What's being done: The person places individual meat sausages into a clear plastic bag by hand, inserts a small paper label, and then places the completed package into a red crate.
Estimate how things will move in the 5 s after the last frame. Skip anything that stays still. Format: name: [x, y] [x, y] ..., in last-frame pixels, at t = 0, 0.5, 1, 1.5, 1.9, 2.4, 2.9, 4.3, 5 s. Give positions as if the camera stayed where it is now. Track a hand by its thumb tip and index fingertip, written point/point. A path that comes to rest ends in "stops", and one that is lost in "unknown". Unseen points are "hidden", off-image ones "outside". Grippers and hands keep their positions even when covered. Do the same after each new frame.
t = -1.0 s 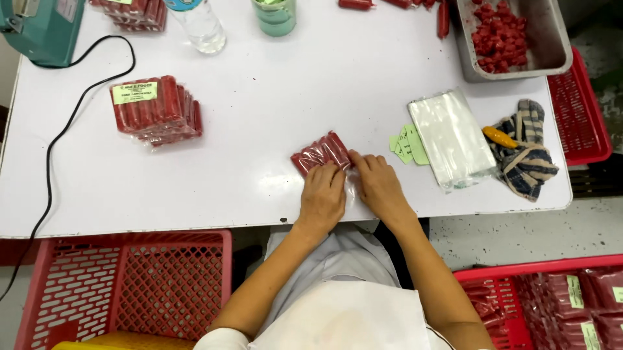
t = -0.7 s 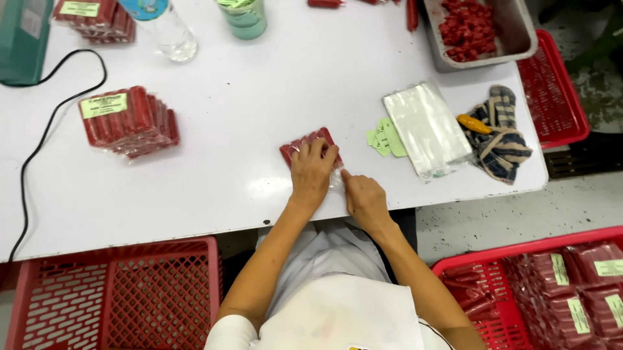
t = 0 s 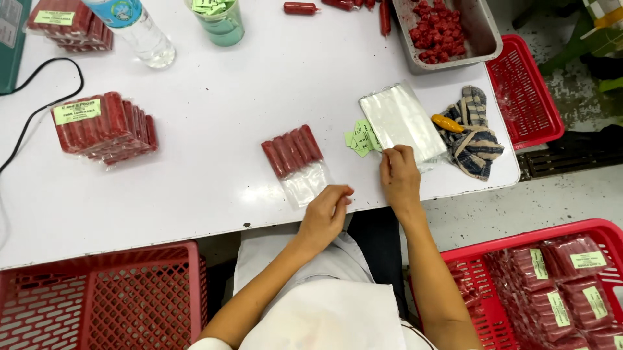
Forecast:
clear bag of red sausages: [294, 156] [294, 156] [296, 166] [313, 183] [318, 189] [325, 214] [301, 187] [200, 141] [200, 141]
small green paper label: hidden [351, 188] [321, 182] [319, 186] [324, 187] [324, 210] hidden [193, 133] [193, 133]
stack of clear plastic bags: [402, 124] [402, 124] [402, 124] [402, 124] [402, 124] [402, 124] [402, 124] [402, 124] [416, 141]
left hand: [345, 198]/[351, 190] [343, 191]/[335, 165] [330, 204]/[327, 200] [311, 208]/[305, 185] [315, 185]/[312, 178] [332, 174]/[334, 174] [285, 193]/[282, 191] [327, 143]/[321, 130] [397, 82]/[393, 84]
right hand: [387, 156]/[385, 153] [355, 189]/[353, 186] [323, 189]/[325, 197] [320, 185]/[328, 201] [364, 214]/[351, 204] [351, 215]/[352, 206] [305, 191]/[298, 178] [433, 195]/[428, 186] [435, 180]/[432, 167]

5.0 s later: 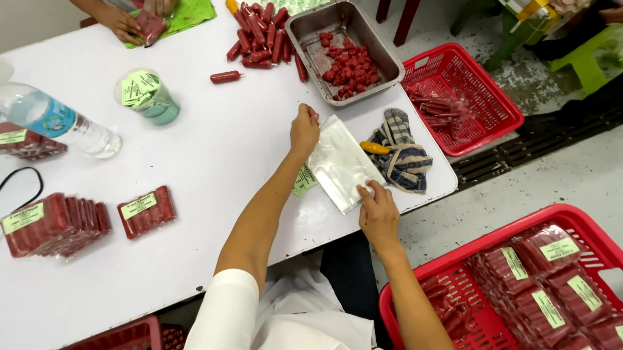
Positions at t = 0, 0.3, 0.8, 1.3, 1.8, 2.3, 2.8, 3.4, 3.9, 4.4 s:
clear bag of red sausages: [147, 212] [147, 212] [147, 212] [147, 212] [147, 212] [125, 201] [130, 197] [124, 202] stops
small green paper label: [139, 205] [139, 205] [139, 205] [139, 205] [139, 205] [120, 196] [122, 191] hidden hidden hidden
single empty clear plastic bag: hidden hidden [376, 207] [293, 234] [177, 204] [174, 190] [167, 183] [208, 171] [245, 175] [242, 176]
left hand: [317, 114]/[315, 117] [327, 128]/[320, 127] [367, 218]/[379, 196] [296, 234]/[293, 232] [186, 226]/[184, 227] [173, 210]/[165, 205] [164, 200]/[157, 193] [202, 174]/[209, 171] [259, 191]/[266, 187] [257, 192]/[263, 189]
right hand: [367, 197]/[359, 186] [361, 197]/[359, 194] [375, 223]/[372, 219] [296, 242]/[299, 233] [255, 251]/[250, 242] [269, 247]/[262, 244] [269, 248]/[262, 245] [449, 295]/[446, 288] [412, 317]/[412, 314] [430, 320]/[437, 308]

